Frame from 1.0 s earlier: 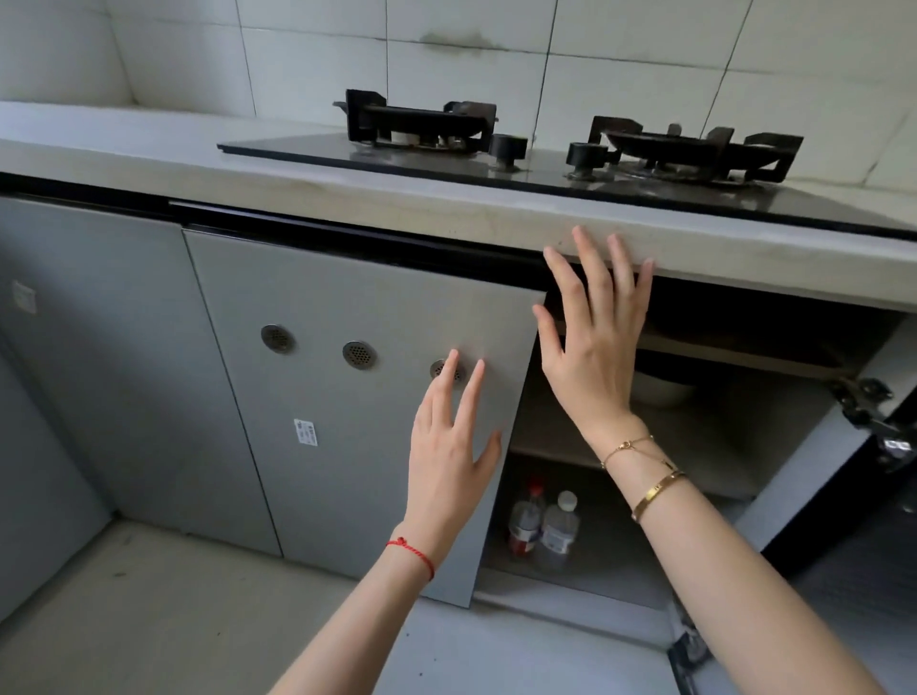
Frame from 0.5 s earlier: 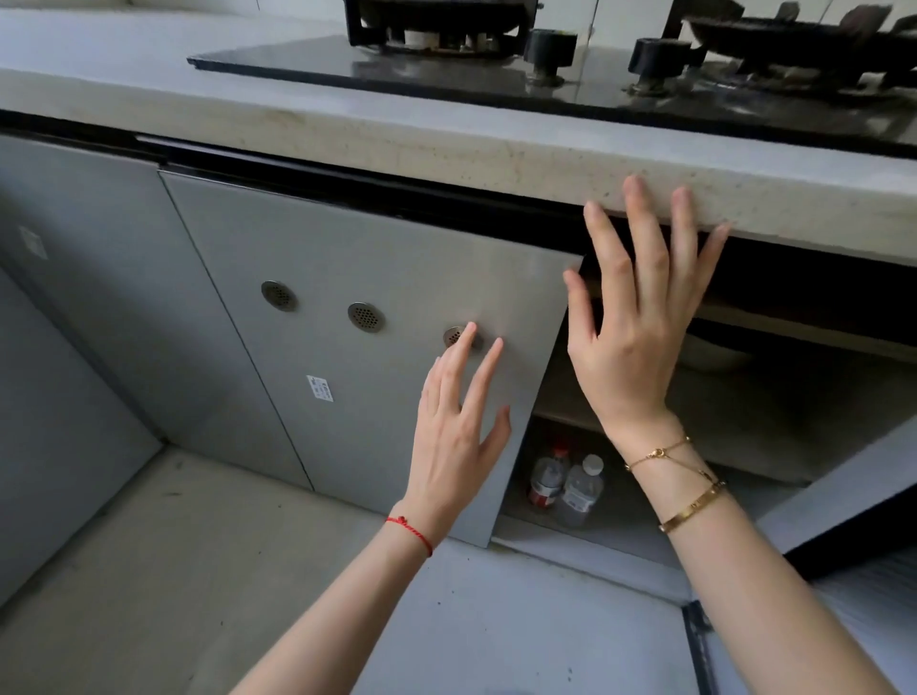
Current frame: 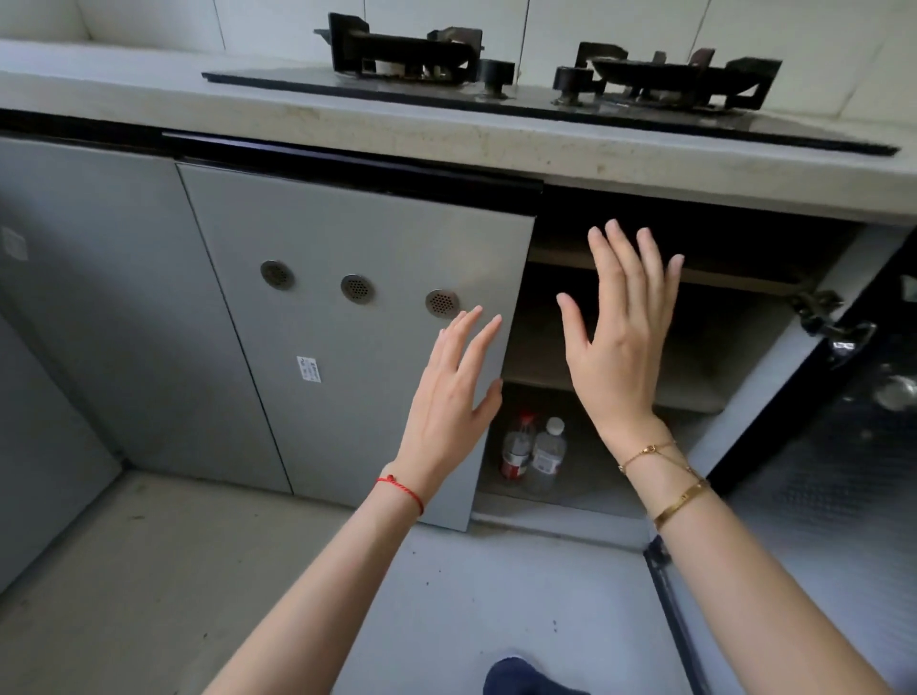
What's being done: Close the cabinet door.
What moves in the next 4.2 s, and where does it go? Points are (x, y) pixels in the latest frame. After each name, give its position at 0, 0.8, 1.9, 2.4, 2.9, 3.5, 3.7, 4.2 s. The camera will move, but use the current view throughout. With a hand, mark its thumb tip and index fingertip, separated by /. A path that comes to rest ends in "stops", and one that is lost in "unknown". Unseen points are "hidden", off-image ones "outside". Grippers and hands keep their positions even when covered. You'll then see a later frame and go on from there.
grey cabinet door with black trim: (831, 509) (831, 509) (868, 647) (702, 542) (673, 433) (669, 394) (673, 395) (678, 415)
left hand: (493, 377)/(494, 319) outside outside (663, 485)/(658, 376) (532, 377)/(532, 293) (501, 317)/(510, 250) (493, 323)/(508, 253) (437, 356)/(427, 281)
right hand: (574, 283)/(605, 233) outside outside (701, 471)/(742, 376) (560, 328)/(582, 255) (537, 285)/(555, 220) (535, 286)/(556, 219) (513, 325)/(541, 257)

